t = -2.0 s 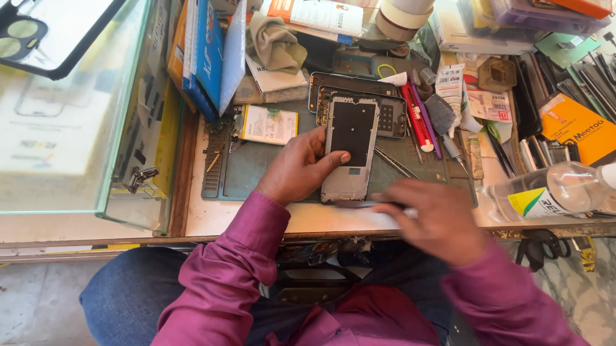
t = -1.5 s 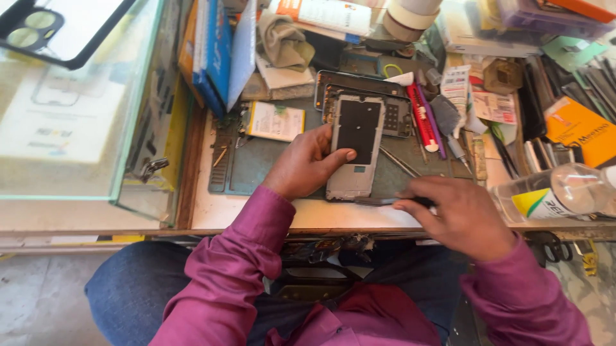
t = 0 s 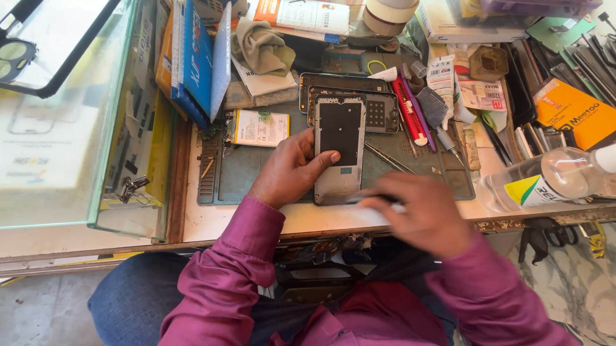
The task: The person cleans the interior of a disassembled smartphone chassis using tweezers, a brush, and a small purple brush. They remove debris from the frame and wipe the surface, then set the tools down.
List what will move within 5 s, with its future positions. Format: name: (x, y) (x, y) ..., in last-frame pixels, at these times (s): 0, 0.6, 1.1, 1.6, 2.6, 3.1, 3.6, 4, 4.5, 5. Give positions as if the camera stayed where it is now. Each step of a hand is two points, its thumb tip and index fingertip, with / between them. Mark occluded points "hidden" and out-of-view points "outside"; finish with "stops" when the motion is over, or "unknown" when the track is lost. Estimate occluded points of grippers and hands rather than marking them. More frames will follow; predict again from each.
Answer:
silver and black phone chassis frame: (339, 149) (338, 166) (346, 183) (343, 184) (340, 183) (339, 185) stops
black-handled brush: (393, 200) (438, 227) (447, 226) (426, 216) (385, 216) (416, 218) (400, 220) (367, 215) (336, 217) (343, 216)
left hand: (338, 156)/(325, 152) (342, 167)/(339, 135) (351, 189)/(363, 166) (350, 187)/(359, 167) (347, 187)/(352, 172) (349, 190)/(358, 173) (352, 189)/(357, 175) (351, 189)/(357, 174) (346, 186)/(357, 172) (348, 190)/(353, 176)
right hand: (367, 207)/(374, 199) (423, 225)/(422, 214) (428, 223)/(430, 210) (411, 216)/(414, 206) (365, 211)/(379, 203) (409, 216)/(414, 205) (393, 219)/(401, 210) (355, 217)/(370, 212) (334, 219)/(351, 215) (339, 220)/(353, 215)

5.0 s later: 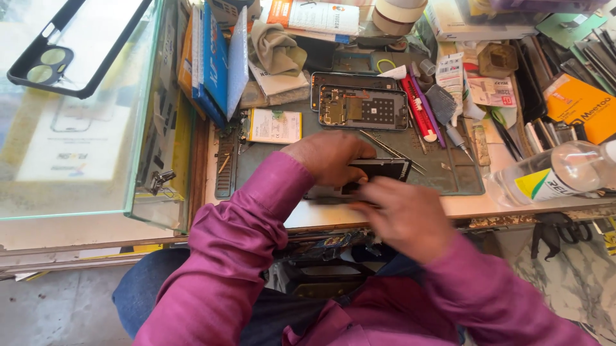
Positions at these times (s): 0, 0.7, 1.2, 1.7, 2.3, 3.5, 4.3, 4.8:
silver and black phone chassis frame: (358, 179) (357, 177) (355, 176) (352, 175) (303, 163) (300, 174) (289, 177) (353, 194)
black-handled brush: (361, 201) (422, 205) (450, 202) (473, 199) (460, 128) (449, 151) stops
left hand: (363, 181)/(368, 167) (364, 179)/(366, 168) (364, 176)/(366, 166) (365, 174)/(367, 160) (301, 153)/(306, 149) (287, 175)/(294, 158) (272, 182)/(280, 158) (327, 198)/(335, 171)
right hand: (355, 209)/(368, 205) (404, 208)/(415, 203) (434, 206)/(447, 201) (465, 201)/(469, 195) (459, 154)/(452, 136) (339, 263)/(370, 205) (321, 276)/(318, 269) (391, 247)/(387, 206)

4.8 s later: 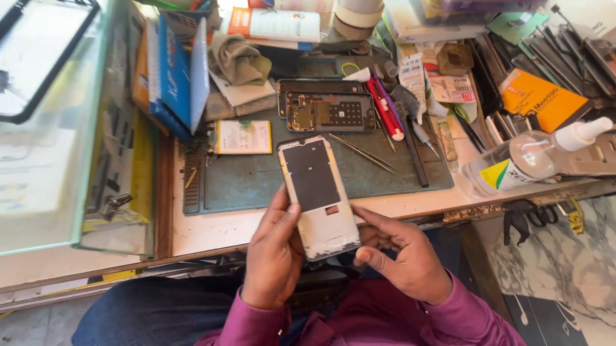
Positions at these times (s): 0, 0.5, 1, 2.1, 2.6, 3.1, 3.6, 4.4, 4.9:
silver and black phone chassis frame: (320, 198) (355, 202) (346, 223) (304, 220) (302, 225) (302, 210) (307, 214) (309, 218) (311, 219)
purple toothbrush: (388, 101) (388, 101) (388, 101) (387, 87) (419, 56) (285, 194) (304, 178) (298, 185) (322, 165)
left hand: (291, 205)/(299, 177) (347, 231)/(332, 184) (348, 258)/(328, 206) (287, 197)/(281, 152) (285, 199)/(272, 152) (296, 193)/(276, 149) (298, 195)/(284, 151) (301, 196)/(296, 160) (301, 200)/(288, 153)
right hand: (361, 249)/(354, 207) (405, 266)/(394, 205) (391, 257)/(381, 214) (395, 103)/(397, 93) (424, 46)/(426, 48) (316, 205)/(311, 189) (318, 177)/(330, 173) (316, 186)/(328, 181) (337, 171)/(341, 166)

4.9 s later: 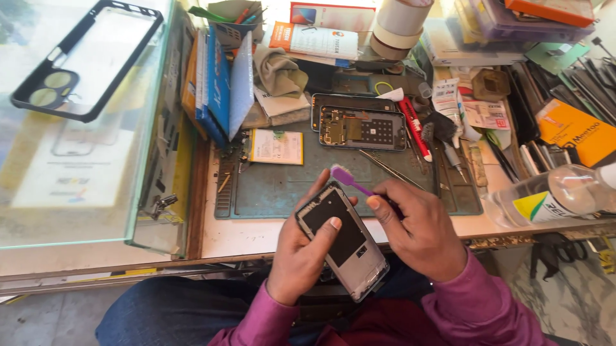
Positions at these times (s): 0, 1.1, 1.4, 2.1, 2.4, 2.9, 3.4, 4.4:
silver and black phone chassis frame: (343, 242) (344, 246) (340, 254) (312, 290) (310, 292) stops
purple toothbrush: (371, 194) (365, 203) (364, 206) (373, 213) (370, 220) (374, 230) (359, 215) (377, 226)
left hand: (336, 222)/(324, 174) (337, 223)/(331, 180) (333, 228)/(340, 201) (326, 266)/(369, 230) (323, 267)/(366, 230) (325, 270)/(358, 251) (319, 270)/(362, 238) (326, 268)/(355, 249)
right hand: (373, 198)/(377, 193) (363, 213)/(367, 204) (365, 214)/(367, 207) (389, 216)/(383, 209) (381, 224)/(379, 214) (376, 233)/(377, 223) (371, 222)/(371, 212) (377, 229)/(378, 216)

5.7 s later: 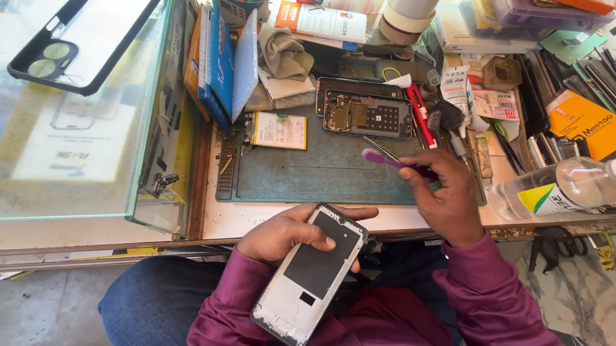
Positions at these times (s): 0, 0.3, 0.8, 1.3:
silver and black phone chassis frame: (309, 275) (318, 267) (338, 246) (351, 246)
purple toothbrush: (406, 165) (479, 132) (445, 121) (445, 121)
metal tweezers: (389, 154) (389, 154) (389, 154) (417, 171)
left hand: (325, 248)/(374, 213) (326, 237)/(362, 201) (333, 211)/(343, 172) (342, 217)/(342, 178)
right hand: (404, 172)/(406, 162) (487, 156)/(480, 140) (408, 167)/(415, 155) (398, 182)/(401, 167)

